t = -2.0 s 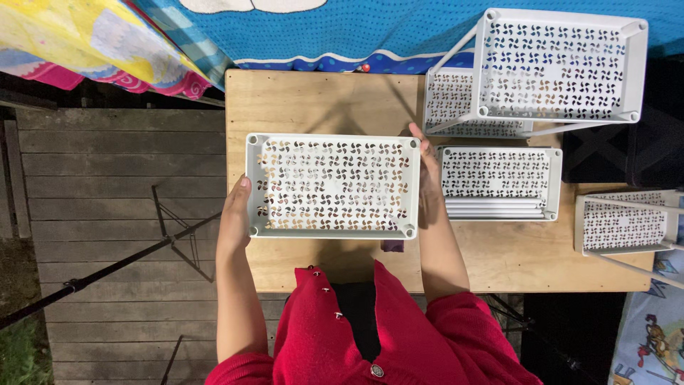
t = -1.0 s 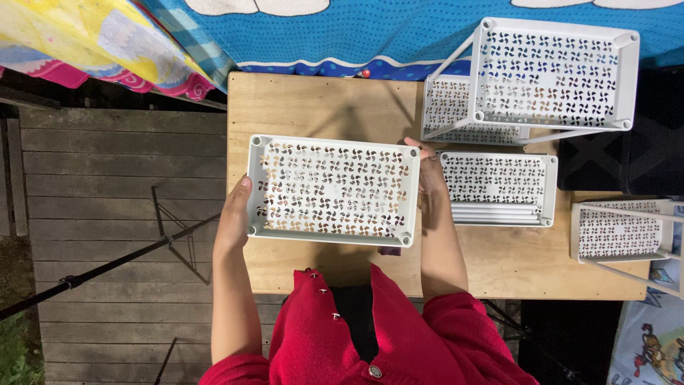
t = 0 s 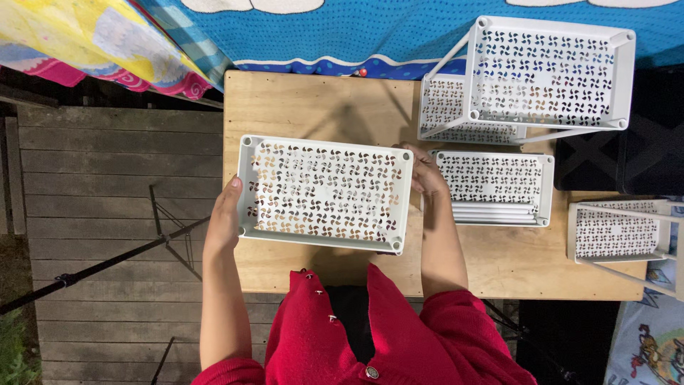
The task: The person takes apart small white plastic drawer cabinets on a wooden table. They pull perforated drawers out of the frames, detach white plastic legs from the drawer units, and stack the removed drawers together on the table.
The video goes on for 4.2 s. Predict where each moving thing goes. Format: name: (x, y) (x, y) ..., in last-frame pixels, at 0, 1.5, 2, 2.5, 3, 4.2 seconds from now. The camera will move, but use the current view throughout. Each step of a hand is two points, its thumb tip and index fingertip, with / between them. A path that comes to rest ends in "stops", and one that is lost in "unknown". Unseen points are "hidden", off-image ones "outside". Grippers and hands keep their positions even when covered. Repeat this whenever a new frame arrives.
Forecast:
white perforated plastic tray: (325, 195) (327, 183) (328, 186) (325, 186) (334, 202) (499, 237)
left hand: (236, 181)/(245, 174) (237, 152)/(253, 142) (252, 141)/(266, 145) (253, 141)/(262, 137) (215, 175)/(225, 153) (403, 230)/(390, 201)
right hand: (408, 151)/(399, 146) (380, 142)/(355, 130) (384, 144)/(359, 133) (381, 141)/(356, 129) (402, 164)/(374, 145) (574, 227)/(593, 202)

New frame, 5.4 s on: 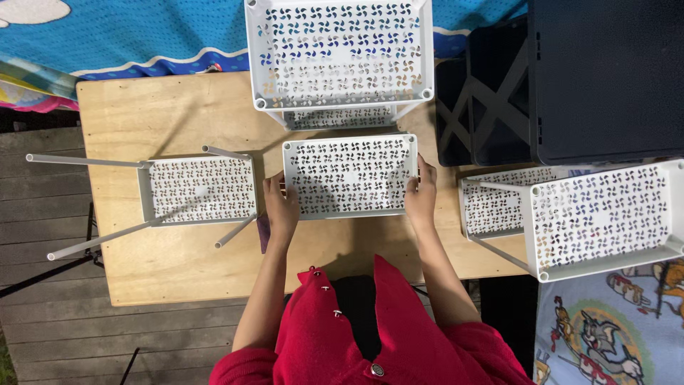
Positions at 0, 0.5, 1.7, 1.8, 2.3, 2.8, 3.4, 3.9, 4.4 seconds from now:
white plastic leg: (235, 231) (235, 231) (232, 232) (231, 234) (234, 231) (236, 225) (227, 179) (217, 193) (234, 235)
white plastic leg: (226, 153) (226, 153) (226, 153) (226, 153) (226, 153) (226, 153) (230, 167) (222, 177) (213, 209)
left hand: (291, 188)/(285, 172) (294, 190)/(285, 169) (238, 229)/(229, 192) (241, 230)/(234, 186) (247, 223)/(241, 181) (251, 226)/(244, 183) (264, 213)/(247, 163) (264, 218)/(249, 166) (201, 187)/(218, 174)
right hand: (416, 180)/(419, 153) (409, 181)/(425, 148) (256, 230)/(265, 207) (245, 222)/(249, 207) (237, 200)/(236, 211) (243, 186)/(242, 187) (234, 156)/(236, 152) (224, 168)/(222, 164) (254, 220)/(253, 214)

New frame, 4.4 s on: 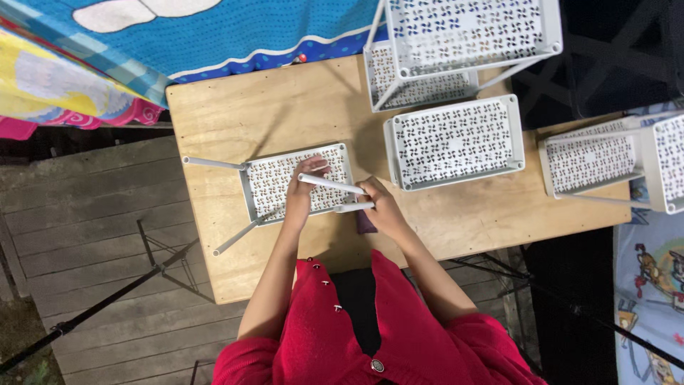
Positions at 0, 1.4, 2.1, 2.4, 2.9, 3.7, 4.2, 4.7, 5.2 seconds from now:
white plastic leg: (354, 206) (448, 124) (449, 114) stops
white plastic leg: (331, 184) (450, 118) (449, 108) stops
white plastic leg: (236, 236) (236, 236) (236, 236) (236, 236) (236, 236) (236, 236) (236, 236) (237, 231) (249, 226)
left hand: (310, 167)/(320, 155) (415, 134)/(419, 120) (408, 137)/(416, 119) (411, 147)/(417, 126) (395, 158)/(402, 135) (275, 231)/(274, 222) (235, 209)/(231, 197) (256, 197)/(245, 165) (258, 202)/(247, 169)
right hand: (359, 195)/(358, 189) (461, 132)/(453, 109) (467, 121)/(462, 110) (458, 123)/(451, 112) (441, 136)/(432, 123) (318, 182)/(302, 177) (274, 208)/(262, 199) (220, 224)/(227, 220) (230, 210)/(233, 215)

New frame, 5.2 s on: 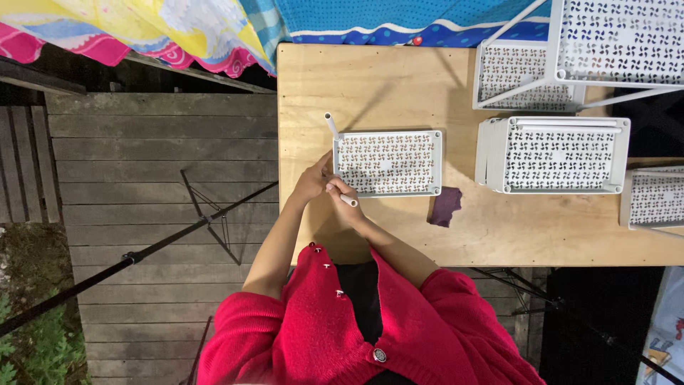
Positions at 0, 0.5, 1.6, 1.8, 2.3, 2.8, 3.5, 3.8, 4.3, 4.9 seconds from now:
white plastic leg: (346, 199) (356, 196) (327, 151) (329, 155) (339, 175) (367, 204) (431, 207) (450, 209) (477, 197) (540, 177)
white plastic leg: (332, 126) (332, 126) (342, 138) (344, 143) (354, 156) (357, 176) (437, 204) (456, 206) (483, 192) (548, 173)
left hand: (341, 177)/(336, 143) (339, 180)/(339, 143) (342, 148)/(335, 141) (343, 147)/(335, 139) (342, 146)/(336, 142) (328, 162)/(346, 153) (412, 205)/(402, 188) (411, 208)/(404, 202) (426, 198)/(424, 191) (482, 168)/(482, 157)
right hand: (322, 180)/(323, 185) (329, 175)/(326, 180) (333, 134)/(332, 128) (334, 137)/(330, 129) (340, 149)/(339, 146) (385, 188)/(382, 180) (455, 211)/(452, 200) (480, 210)/(479, 197) (517, 192)/(513, 180) (585, 182)/(586, 173)

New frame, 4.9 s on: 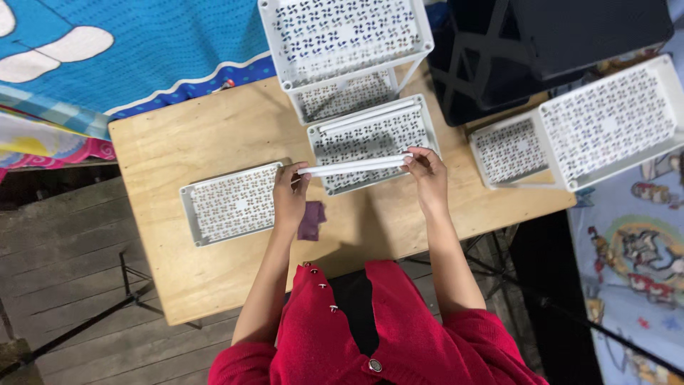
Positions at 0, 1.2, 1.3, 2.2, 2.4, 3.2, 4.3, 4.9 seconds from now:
white plastic leg: (355, 168) (364, 134) (363, 133) (363, 134) (363, 134) (367, 127) stops
white plastic leg: (355, 163) (363, 128) (362, 128) (362, 129) (362, 129) (365, 122) stops
left hand: (308, 175)/(306, 164) (364, 159)/(356, 133) (370, 160)/(361, 133) (373, 154)/(360, 129) (370, 154)/(358, 129) (344, 165)/(337, 142) (197, 222)/(184, 206) (196, 223)/(192, 205)
right hand: (408, 158)/(408, 150) (405, 143)/(401, 110) (401, 146)/(397, 112) (402, 144)/(404, 106) (402, 146)/(405, 106) (371, 163)/(352, 140) (291, 194)/(286, 168) (295, 197)/(286, 171)

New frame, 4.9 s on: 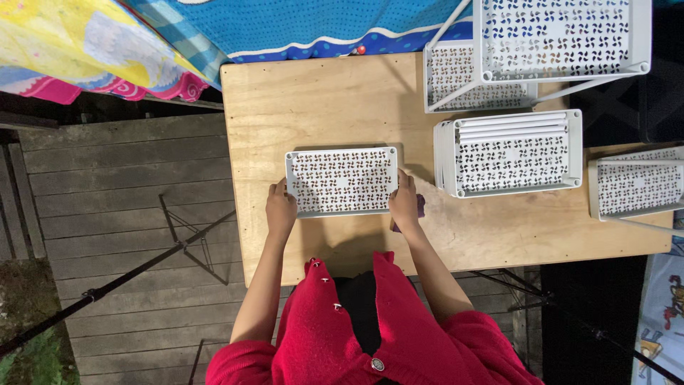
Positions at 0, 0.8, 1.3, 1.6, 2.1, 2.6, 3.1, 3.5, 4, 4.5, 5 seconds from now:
white perforated plastic tray: (342, 182) (389, 190) (471, 188) (512, 180) (509, 162) (505, 155) (497, 157) (489, 158) (494, 160) (487, 170) (440, 180)
stack of white trays containing rods: (441, 158) hidden hidden hidden hidden hidden hidden (466, 172) (469, 172) (463, 179) (424, 187)
left hand: (289, 193)/(288, 174) (317, 203)/(315, 182) (392, 204)/(391, 181) (434, 201)/(433, 178) (434, 188)/(433, 161) (433, 181)/(431, 153) (421, 160)/(427, 151) (423, 153)/(426, 155) (432, 151)/(436, 146) (424, 162)/(450, 168) (371, 171)/(384, 165)
right hand: (396, 188)/(396, 160) (457, 209)/(469, 181) (536, 203)/(550, 172) (577, 194)/(591, 164) (570, 176)/(580, 147) (564, 169)/(575, 140) (575, 153)/(556, 140) (552, 150)/(529, 146) (556, 150)/(533, 144) (542, 159)/(521, 154) (505, 174)/(487, 166)

